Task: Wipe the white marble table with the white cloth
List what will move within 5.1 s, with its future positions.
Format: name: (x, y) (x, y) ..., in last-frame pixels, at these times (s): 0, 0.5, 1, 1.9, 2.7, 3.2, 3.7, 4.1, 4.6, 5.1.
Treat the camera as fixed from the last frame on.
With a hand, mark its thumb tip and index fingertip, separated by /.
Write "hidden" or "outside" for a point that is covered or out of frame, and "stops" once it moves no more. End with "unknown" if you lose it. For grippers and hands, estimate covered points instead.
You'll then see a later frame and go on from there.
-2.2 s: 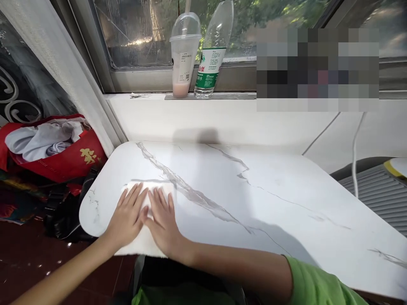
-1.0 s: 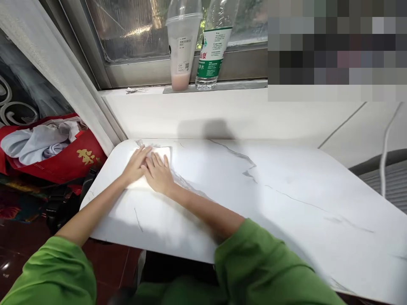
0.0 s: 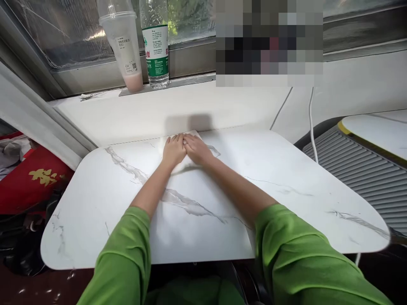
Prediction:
white folded cloth: (182, 152) (244, 199) (293, 190) (248, 163) (194, 161) (189, 161) (176, 207) (158, 159) (155, 168) (111, 246)
left hand: (183, 144)/(183, 136) (260, 193)/(252, 171) (304, 179)/(294, 160) (252, 155)/(251, 141) (193, 152)/(196, 141) (189, 155)/(189, 142) (175, 195)/(178, 178) (156, 153)/(160, 145) (155, 158)/(157, 149) (110, 234)/(116, 206)
right hand: (186, 145)/(181, 138) (260, 192)/(247, 172) (304, 179)/(285, 161) (253, 154)/(245, 144) (196, 152)/(189, 145) (194, 153)/(182, 146) (175, 191)/(164, 171) (156, 149)/(148, 148) (158, 153)/(154, 153) (117, 230)/(105, 206)

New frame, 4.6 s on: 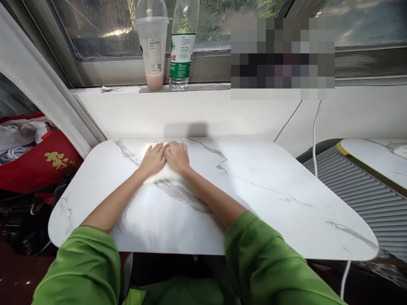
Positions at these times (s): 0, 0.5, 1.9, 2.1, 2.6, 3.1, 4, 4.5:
white folded cloth: (164, 164) (121, 229) (148, 166) (188, 182) (296, 194) (266, 155) (221, 203) (201, 151)
left hand: (165, 154)/(167, 146) (121, 218)/(128, 193) (147, 159)/(148, 148) (190, 170)/(190, 159) (303, 181)/(295, 166) (273, 143)/(272, 136) (219, 187)/(220, 174) (202, 141)/(206, 136)
right hand: (168, 150)/(164, 149) (127, 216)/(117, 192) (151, 157)/(143, 147) (195, 169)/(185, 156) (307, 181)/(290, 165) (277, 143)/(267, 135) (225, 187)/(216, 170) (205, 141)/(199, 135)

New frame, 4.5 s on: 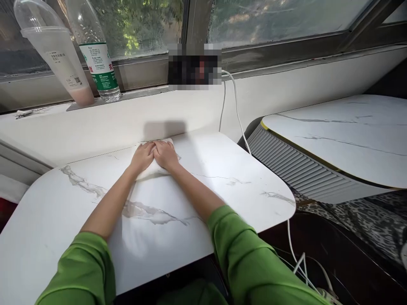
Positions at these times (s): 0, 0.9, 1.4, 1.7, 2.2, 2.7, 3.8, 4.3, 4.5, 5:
white folded cloth: (156, 159) (120, 241) (105, 176) (106, 173) (79, 231) (24, 261) (153, 238) (176, 167) (174, 159) (205, 192)
left hand: (154, 150)/(158, 144) (122, 222)/(125, 201) (102, 170)/(107, 161) (101, 166)/(107, 158) (71, 225)/(81, 205) (21, 246)/(35, 228) (161, 239)/(157, 205) (181, 164)/(178, 151) (178, 155)/(177, 144) (227, 191)/(218, 172)
right hand: (157, 149)/(151, 144) (124, 223)/(119, 202) (103, 168)/(102, 160) (105, 164)/(103, 158) (75, 224)/(73, 205) (16, 251)/(10, 231) (157, 218)/(140, 208) (177, 155)/(169, 153) (176, 148)/(168, 145) (220, 181)/(207, 167)

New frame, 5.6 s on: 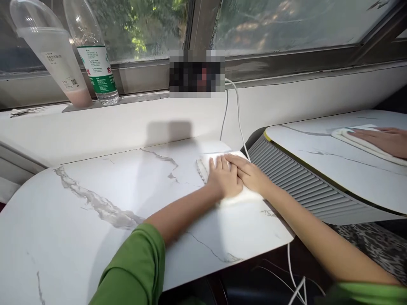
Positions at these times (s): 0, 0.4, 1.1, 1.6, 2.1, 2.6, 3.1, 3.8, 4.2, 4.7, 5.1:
white folded cloth: (231, 177) (221, 159) (211, 216) (175, 193) (165, 166) (145, 247) (110, 198) (105, 182) (19, 304) (55, 196) (66, 191)
left hand: (239, 177)/(233, 160) (228, 156)/(222, 145) (217, 214)/(214, 192) (171, 183)/(177, 172) (162, 162)/(162, 154) (143, 235)/(147, 212) (106, 186)/(111, 181) (99, 172)/(106, 167) (21, 290)/(38, 251) (53, 187)/(62, 177) (63, 184)/(69, 173)
right hand: (234, 166)/(220, 158) (226, 152)/(216, 144) (216, 203)/(204, 185) (175, 181)/(169, 171) (166, 159)/(164, 151) (145, 236)/(143, 208) (108, 194)/(112, 177) (101, 178)/(106, 166) outside/(28, 258) (50, 195)/(57, 178) (61, 190)/(67, 173)

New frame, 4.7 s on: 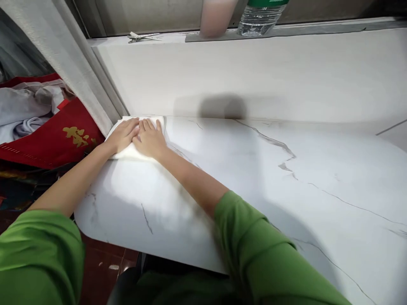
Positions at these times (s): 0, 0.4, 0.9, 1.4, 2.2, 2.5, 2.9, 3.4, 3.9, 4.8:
white folded cloth: (137, 138) (147, 136) (172, 207) (190, 147) (262, 220) (290, 244) (272, 150) (283, 158) outside (369, 142)
left hand: (139, 128)/(142, 121) (148, 128)/(150, 119) (176, 196)/(173, 173) (195, 137)/(193, 129) (280, 205)/(267, 179) (298, 230)/(295, 199) (273, 138)/(268, 124) (301, 152)/(296, 132) outside (392, 139)/(384, 119)
right hand: (136, 135)/(140, 121) (146, 134)/(151, 118) (175, 206)/(172, 175) (194, 146)/(193, 127) (277, 215)/(263, 181) (293, 233)/(285, 194) (277, 138)/(267, 125) (297, 153)/(288, 133) outside (392, 127)/(371, 116)

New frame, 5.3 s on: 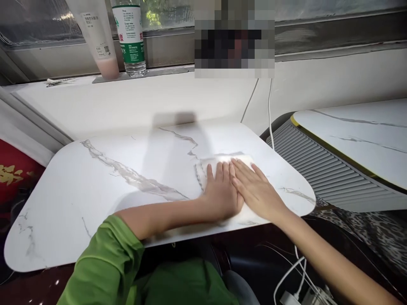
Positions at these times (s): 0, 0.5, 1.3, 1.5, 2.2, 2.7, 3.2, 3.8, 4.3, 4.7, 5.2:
white folded cloth: (233, 189) (212, 162) (192, 155) (187, 186) (171, 151) (165, 146) (164, 199) (135, 164) (130, 148) (127, 184) (99, 199)
left hand: (240, 190)/(232, 166) (218, 158)/(212, 144) (197, 150)/(193, 139) (194, 182)/(190, 164) (170, 147)/(170, 136) unknown
right hand: (233, 179)/(225, 160) (217, 148)/(207, 143) (196, 145)/(191, 139) (195, 177)/(187, 163) (171, 147)/(169, 136) (166, 142)/(163, 132) (167, 196)/(161, 175) (132, 157)/(129, 148) (132, 136)/(129, 137) (128, 172)/(122, 166) (92, 199)/(94, 180)

